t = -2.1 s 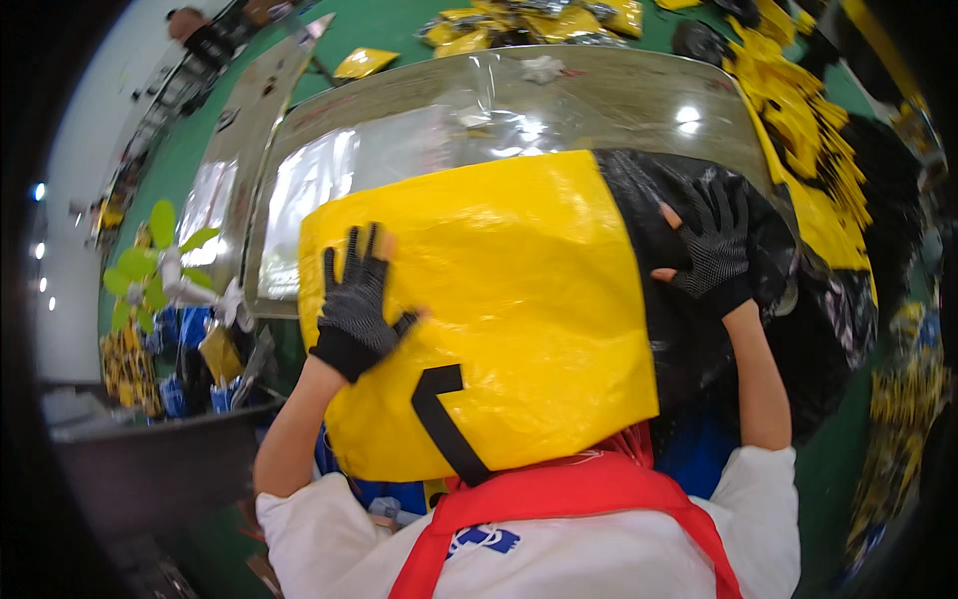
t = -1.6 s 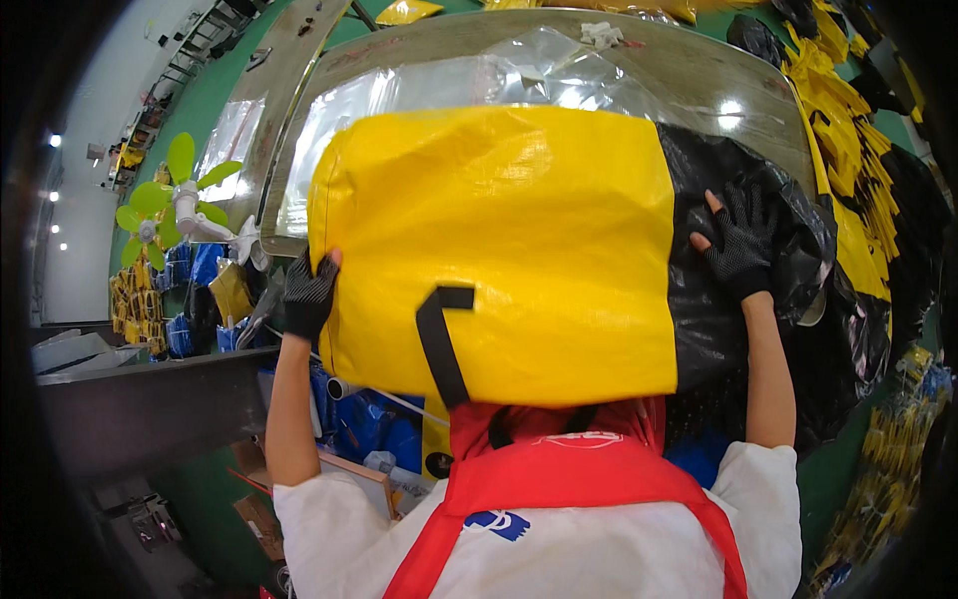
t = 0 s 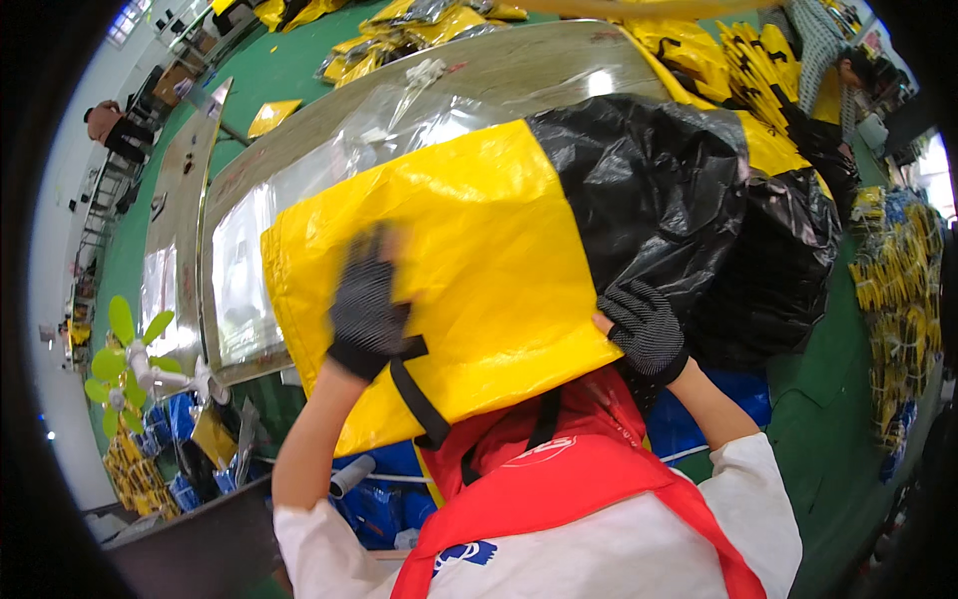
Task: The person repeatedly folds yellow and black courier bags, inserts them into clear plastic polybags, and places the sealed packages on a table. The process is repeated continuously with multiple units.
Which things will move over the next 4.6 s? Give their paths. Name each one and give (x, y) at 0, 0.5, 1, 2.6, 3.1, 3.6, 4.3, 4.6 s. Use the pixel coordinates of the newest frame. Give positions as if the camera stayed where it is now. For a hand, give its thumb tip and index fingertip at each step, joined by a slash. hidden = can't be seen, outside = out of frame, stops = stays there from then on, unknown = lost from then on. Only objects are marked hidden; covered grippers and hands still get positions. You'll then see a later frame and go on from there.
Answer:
yellow and black courier bag: (509, 255) (492, 216) (462, 229) (502, 222) (419, 245) (414, 244) (479, 225) (487, 223)
left hand: (411, 294)/(401, 248) (515, 295)/(525, 247) (302, 341)/(294, 340) (612, 217)/(591, 166) (466, 245)/(470, 208) (271, 277)/(285, 280) (524, 172)/(493, 146) (551, 181)/(561, 151)
right hand: (613, 329)/(601, 317) (539, 172)/(533, 152) (553, 168)/(544, 154) (709, 171)/(716, 165) (511, 274)/(492, 216) (410, 264)/(417, 204) (400, 299)/(390, 264) (420, 324)/(407, 288)

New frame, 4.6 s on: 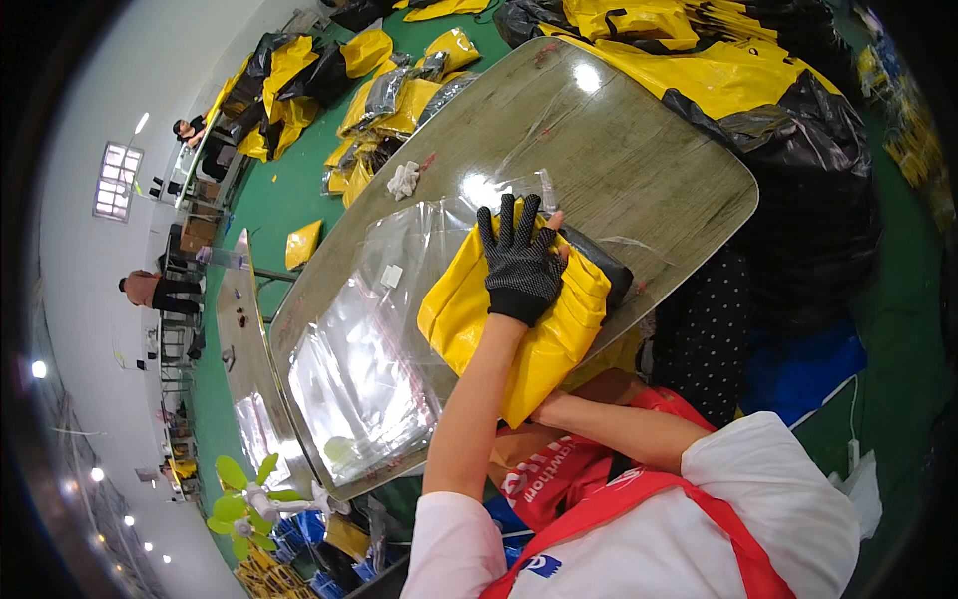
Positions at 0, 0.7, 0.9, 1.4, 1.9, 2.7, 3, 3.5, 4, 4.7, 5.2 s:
yellow and black courier bag: (521, 311) (527, 310) (515, 313) (620, 245) (656, 267) (674, 290) (561, 398) (536, 428) (548, 424) (573, 420) (577, 415)
clear plastic polybag: (457, 232) (457, 232) (457, 232) (457, 232) (457, 232) (493, 288) (477, 288) (479, 306) (505, 319) (532, 330) (550, 344)
left hand: (562, 249)/(559, 216) (487, 266)/(451, 245) (472, 352)/(454, 341) (676, 310)/(642, 257) (409, 187)/(396, 184) (513, 325)/(508, 298) (513, 379)/(511, 348) (505, 421)/(485, 390) (466, 429)/(444, 414) (533, 471)/(524, 438) (524, 446)/(526, 423)
right hand: (496, 413)/(475, 386) (583, 328)/(571, 286) (601, 359)/(575, 284) (692, 291)/(681, 263) (723, 312)/(713, 277) (748, 270)/(724, 233) (648, 387)/(639, 346) (551, 295)/(567, 301) (603, 345)/(604, 335) (651, 430)/(645, 398) (645, 387)/(635, 371)

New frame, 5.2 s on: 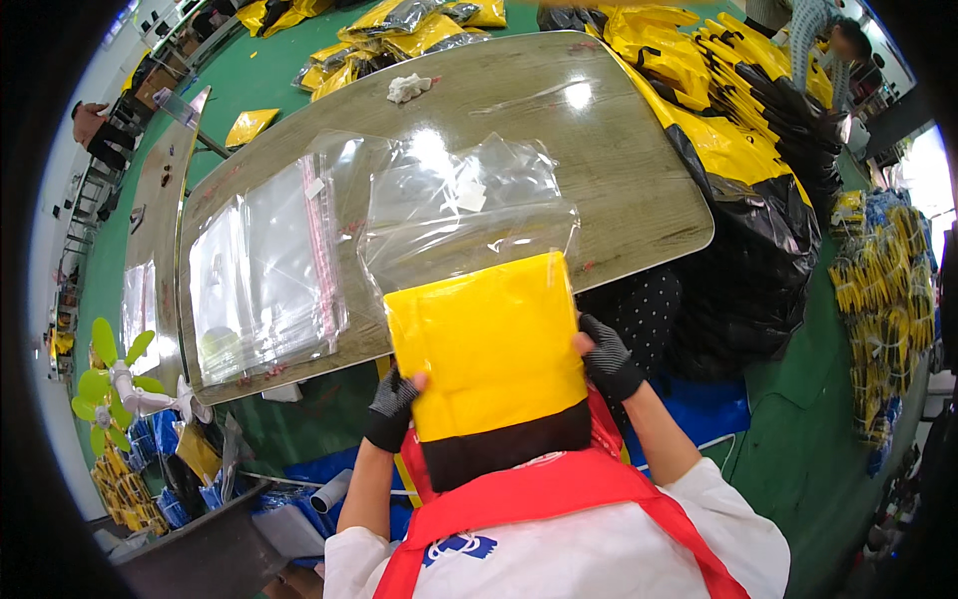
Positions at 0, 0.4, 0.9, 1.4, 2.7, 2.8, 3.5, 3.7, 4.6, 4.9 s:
yellow and black courier bag: (488, 367) (486, 366) (454, 249) (445, 223) (414, 112) (408, 126) (433, 368) (426, 369) stops
clear plastic polybag: (476, 292) (475, 312) (440, 233) (447, 220) (393, 67) (389, 80) (422, 336) (411, 337) (399, 337) (422, 369)
thin adhesive liner strip: hidden hidden hidden hidden hidden hidden hidden (262, 249) (687, 142) (645, 174)
left hand: (423, 385)/(427, 364) (418, 371)/(430, 353) (461, 368)/(458, 340) (412, 277)/(371, 189) (102, 129)/(148, 107) (89, 138)/(139, 109) (289, 258)/(307, 249) (285, 261)/(302, 255) (250, 282)/(256, 271) (320, 411)/(329, 384)
right hand: (569, 356)/(556, 342) (558, 379)/(545, 346) (579, 359)/(584, 255) (519, 259)/(568, 145) outside unknown

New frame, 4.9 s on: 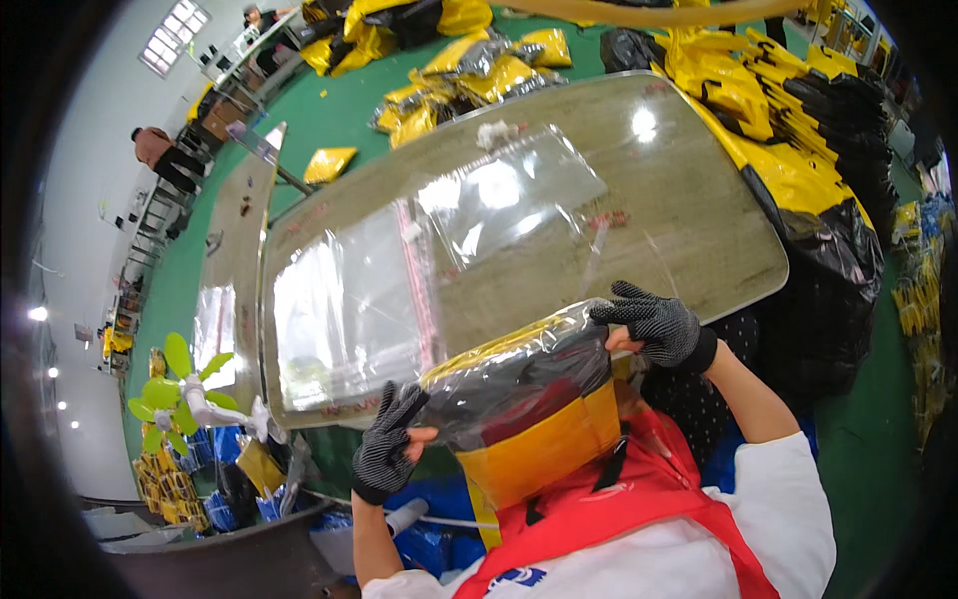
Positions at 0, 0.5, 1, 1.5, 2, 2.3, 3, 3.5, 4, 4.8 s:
yellow and black courier bag: (524, 407) (538, 404) (523, 177) (613, 63) stops
yellow and black courier bag: (801, 207) (801, 207) (801, 207) (801, 207) (801, 207) (801, 207) (801, 207) (801, 207) (801, 207) (802, 182)
clear plastic polybag: (524, 407) (538, 399) (522, 169) (613, 63) stops
clear plastic polybag: (509, 198) (509, 198) (514, 186) (520, 173) (577, 211) (573, 227) (454, 229) (511, 269) (423, 265) (454, 212)
thin adhesive liner strip: (732, 225) (664, 285) (664, 285) (664, 285) (664, 285) (664, 285) (664, 285) (664, 285) hidden hidden
left hand: (418, 443)/(431, 418) (470, 401)/(434, 377) (427, 260)/(418, 244) (456, 192)/(452, 186) (574, 275)/(535, 212) (525, 263)/(525, 257) (435, 213)/(431, 226) (405, 256)/(367, 243) (331, 269)/(326, 267) (397, 213)/(406, 211)
right hand: (622, 342)/(599, 326) (596, 365)/(600, 315) (635, 87)/(601, 93) (620, 174)/(611, 182) (597, 244)/(606, 249) (608, 219)/(623, 215) (443, 105)/(418, 86) (523, 301)/(521, 262) (629, 418)/(620, 388) (802, 245)/(798, 230)

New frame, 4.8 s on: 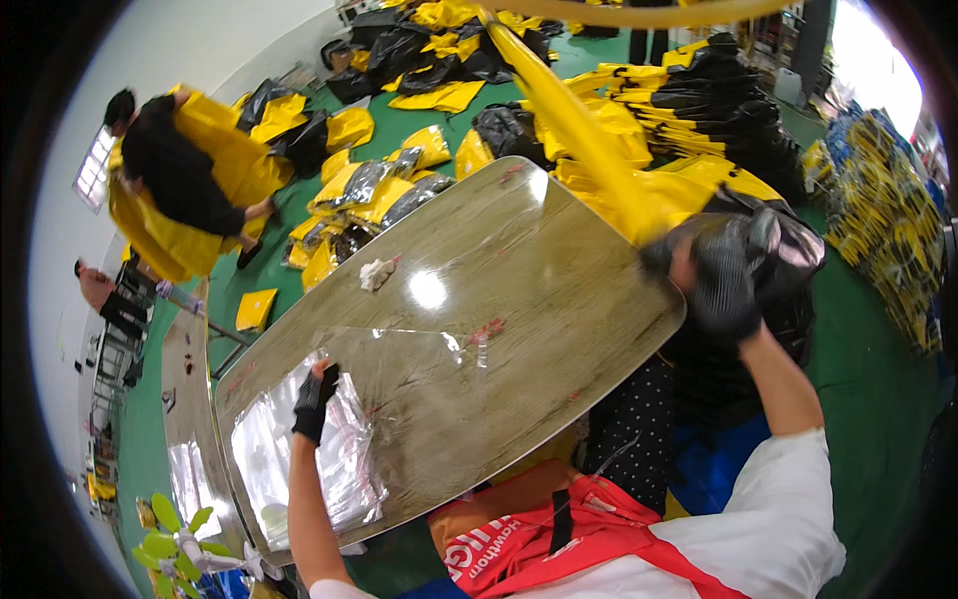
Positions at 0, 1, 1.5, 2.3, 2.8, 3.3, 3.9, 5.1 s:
yellow and black courier bag: (666, 217) (461, 356) (452, 364) (466, 463) (490, 440) (509, 411) (489, 423) (499, 409)
left hand: (311, 368)/(321, 361) (293, 424)/(290, 418) (510, 395)/(497, 352) (460, 420)/(444, 380) (302, 468)/(282, 442) (520, 439)/(511, 397) (553, 419)/(559, 369) (342, 503)/(333, 503)
right hand: (677, 285)/(669, 272) (602, 214)/(621, 169) (481, 183)/(483, 156) (603, 414)/(574, 413) (597, 465)/(573, 420) (619, 401)/(595, 362) (611, 436)/(597, 428) (567, 309)/(584, 303)

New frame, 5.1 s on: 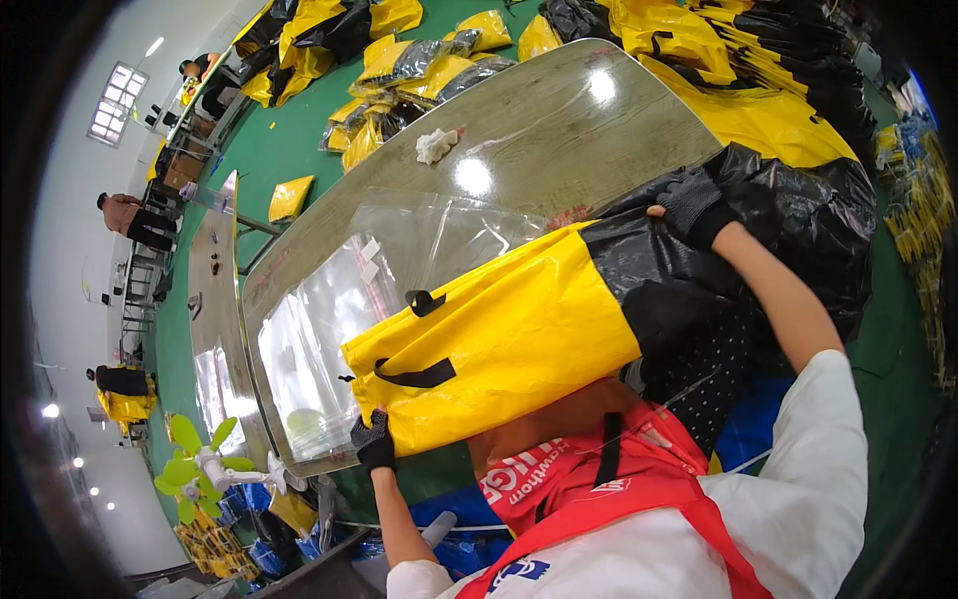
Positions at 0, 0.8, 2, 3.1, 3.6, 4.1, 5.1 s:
yellow and black courier bag: (569, 314) (597, 280) (502, 320) (603, 279) (681, 276) (643, 262) (696, 282)
clear plastic polybag: (442, 247) (442, 247) (442, 247) (442, 247) (442, 247) (442, 247) (484, 287)
left hand: (374, 411)/(364, 410) (658, 273)/(629, 224) (353, 376)/(352, 362) (599, 242)/(621, 206) (584, 251)/(591, 243) (455, 159)/(440, 157) (523, 344)/(513, 308)
right hand: (652, 212)/(669, 208) (765, 198)/(778, 184) (494, 340)/(497, 284) (628, 335)/(633, 286) (740, 294)/(737, 277) (704, 293)/(700, 259) (778, 300)/(758, 274)

